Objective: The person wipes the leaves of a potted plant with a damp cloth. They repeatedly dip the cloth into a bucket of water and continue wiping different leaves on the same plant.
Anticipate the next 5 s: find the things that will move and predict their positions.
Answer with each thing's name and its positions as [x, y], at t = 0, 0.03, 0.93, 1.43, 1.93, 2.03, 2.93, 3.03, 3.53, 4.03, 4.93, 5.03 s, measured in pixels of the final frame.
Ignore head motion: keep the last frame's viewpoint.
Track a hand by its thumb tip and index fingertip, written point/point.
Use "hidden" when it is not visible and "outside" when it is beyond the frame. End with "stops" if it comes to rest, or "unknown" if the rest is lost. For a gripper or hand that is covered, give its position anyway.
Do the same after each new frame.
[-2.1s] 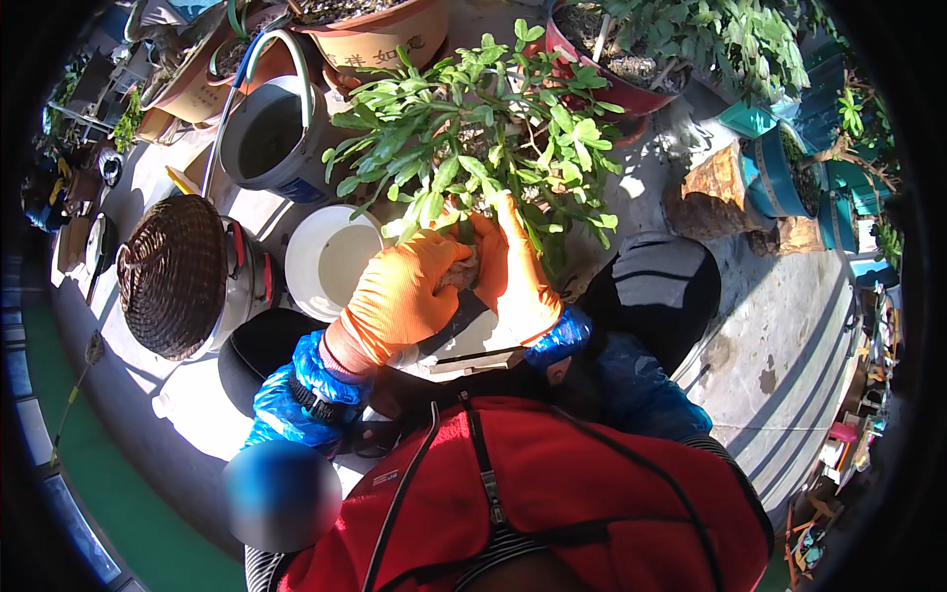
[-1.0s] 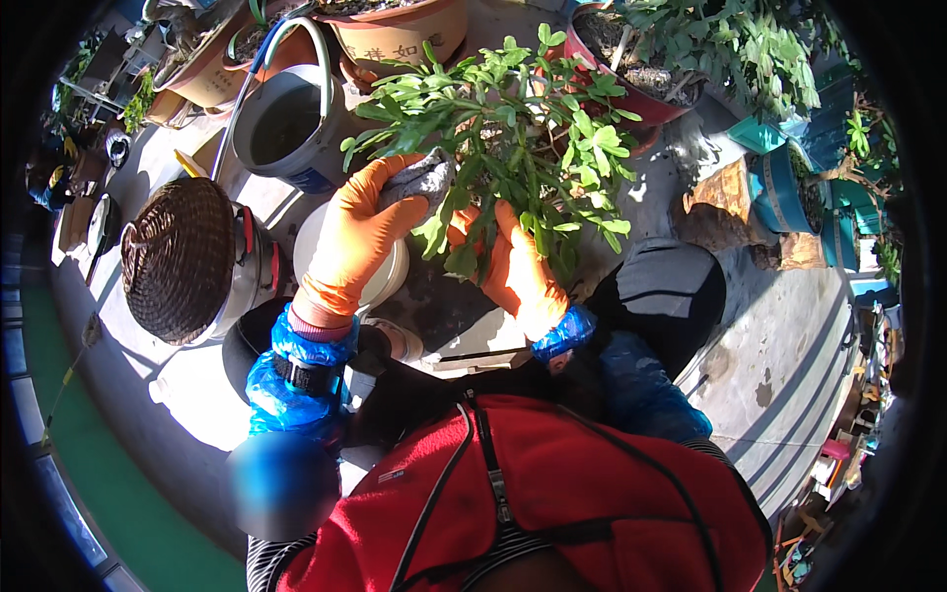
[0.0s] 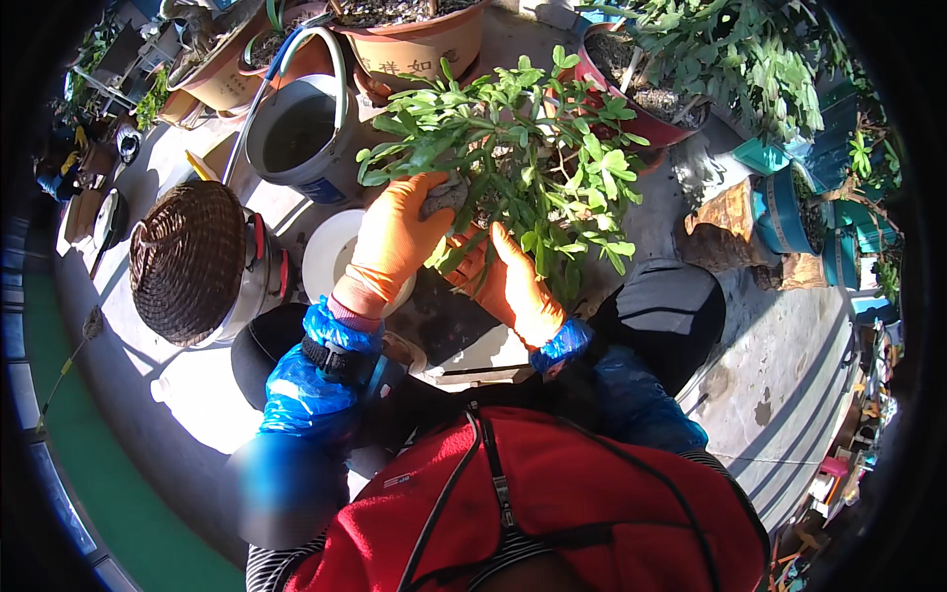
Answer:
gray damp cloth: [445, 197] [449, 203] [385, 206] [367, 199] [450, 215] [442, 219] [461, 197] [451, 201] [369, 214] [356, 183] [406, 87] [446, 95]
left hand: [444, 214]/[441, 177] [445, 219]/[443, 181] [385, 228]/[389, 191] [370, 215]/[370, 177] [444, 237]/[446, 198] [432, 241]/[438, 204] [459, 215]/[449, 175] [447, 221]/[442, 185] [367, 224]/[359, 201] [351, 200]/[355, 160] [420, 99]/[406, 74] [450, 103]/[439, 78]
right hand: [499, 220]/[458, 219] [500, 220]/[460, 221] [491, 241]/[478, 230] [477, 243]/[475, 210] [521, 206]/[462, 199] [526, 204]/[458, 197] [532, 206]/[464, 198] [529, 204]/[459, 198] [524, 202]/[441, 196] [447, 317]/[432, 331] [539, 103]/[529, 102] [525, 132]/[524, 117]

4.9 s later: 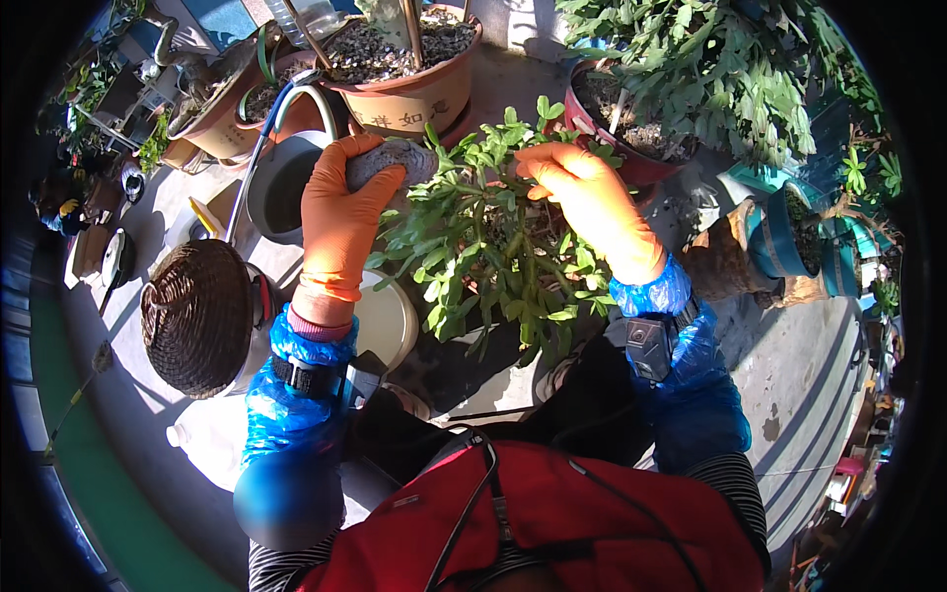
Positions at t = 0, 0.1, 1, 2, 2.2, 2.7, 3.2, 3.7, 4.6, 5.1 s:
gray damp cloth: [392, 163] [433, 165] [470, 208] [414, 238] [407, 156] [430, 171] [401, 235] [342, 162] [386, 172] [410, 193]
left hand: [406, 175]/[392, 148] [436, 173]/[424, 147] [451, 218]/[463, 193] [395, 233]/[412, 217] [402, 177]/[407, 143] [425, 188]/[428, 158] [381, 242]/[400, 222] [340, 177]/[334, 151] [385, 184]/[375, 161] [407, 205]/[400, 184]
right hand: [523, 169]/[514, 166] [512, 197]/[511, 179] [498, 256]/[496, 215] [489, 242]/[480, 198] [461, 246]/[452, 192] [459, 290]/[423, 242] [468, 266]/[453, 216] [455, 259]/[448, 226] [432, 270]/[417, 201] [464, 282]/[443, 224]

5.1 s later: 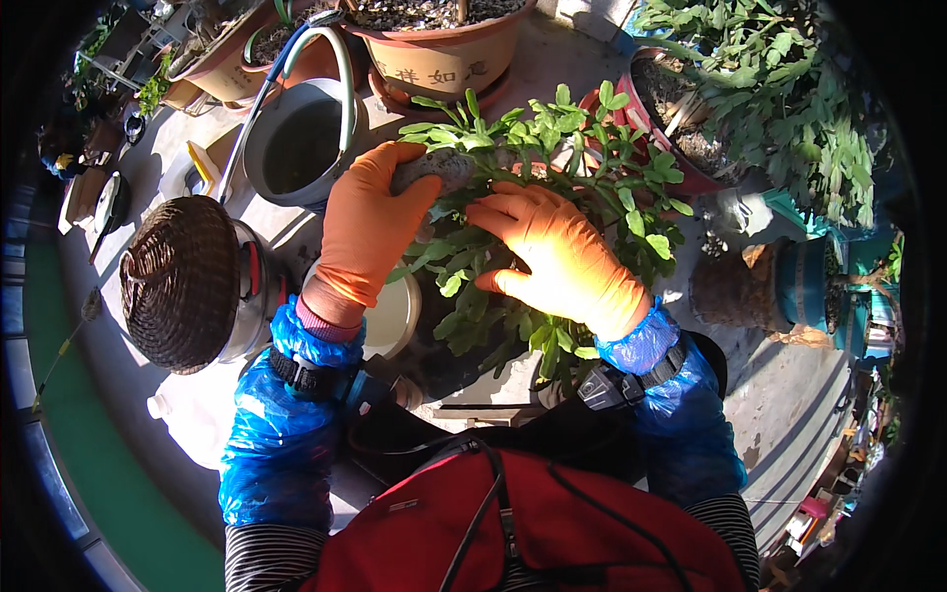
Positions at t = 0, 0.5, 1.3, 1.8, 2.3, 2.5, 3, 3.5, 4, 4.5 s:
gray damp cloth: [436, 170] [447, 196] [432, 163] [429, 164] [435, 182] [450, 179] [430, 163] [432, 184] [481, 181] [444, 150]
left hand: [431, 186]/[425, 157] [423, 204]/[453, 181] [417, 186]/[448, 160] [414, 189]/[444, 170] [413, 194]/[444, 173] [421, 197]/[460, 175] [420, 186]/[451, 163] [418, 190]/[439, 169] [459, 185]/[488, 162] [421, 167]/[452, 138]
right hand: [487, 285]/[472, 214] [491, 295]/[473, 217] [488, 292]/[475, 214] [487, 293]/[473, 215] [487, 293]/[472, 217] [487, 293]/[474, 216] [488, 294]/[474, 216] [489, 295]/[469, 215] [490, 298]/[472, 218] [497, 291]/[486, 195]

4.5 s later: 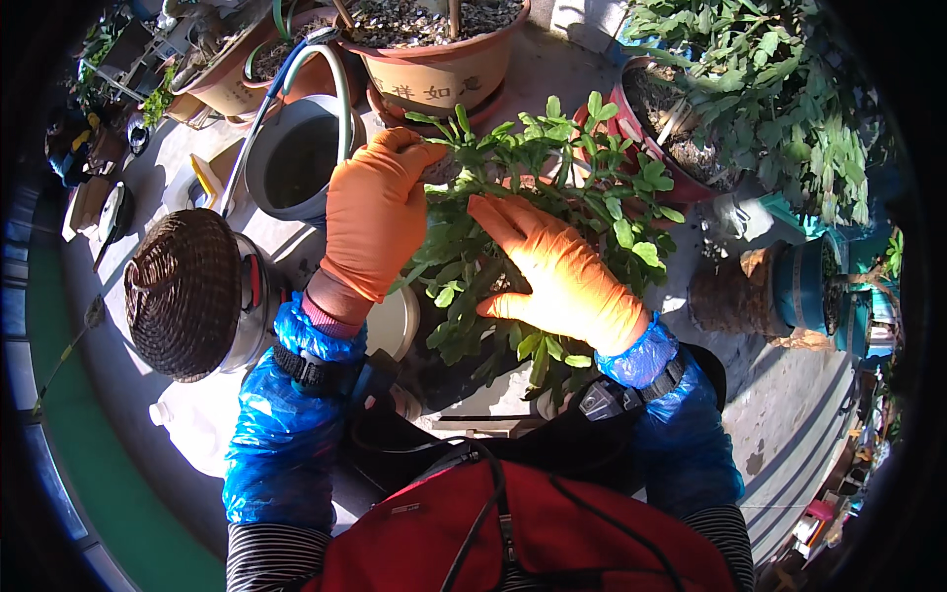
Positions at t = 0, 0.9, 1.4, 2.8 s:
gray damp cloth: [435, 166] [494, 215] [488, 237] [405, 206]
left hand: [413, 182]/[443, 153] [470, 226]/[476, 214] [447, 256]/[477, 244] [398, 229]/[398, 190]
right hand: [489, 303]/[477, 208] [507, 279]/[521, 205] [507, 278]/[519, 208] [482, 258]/[474, 229]

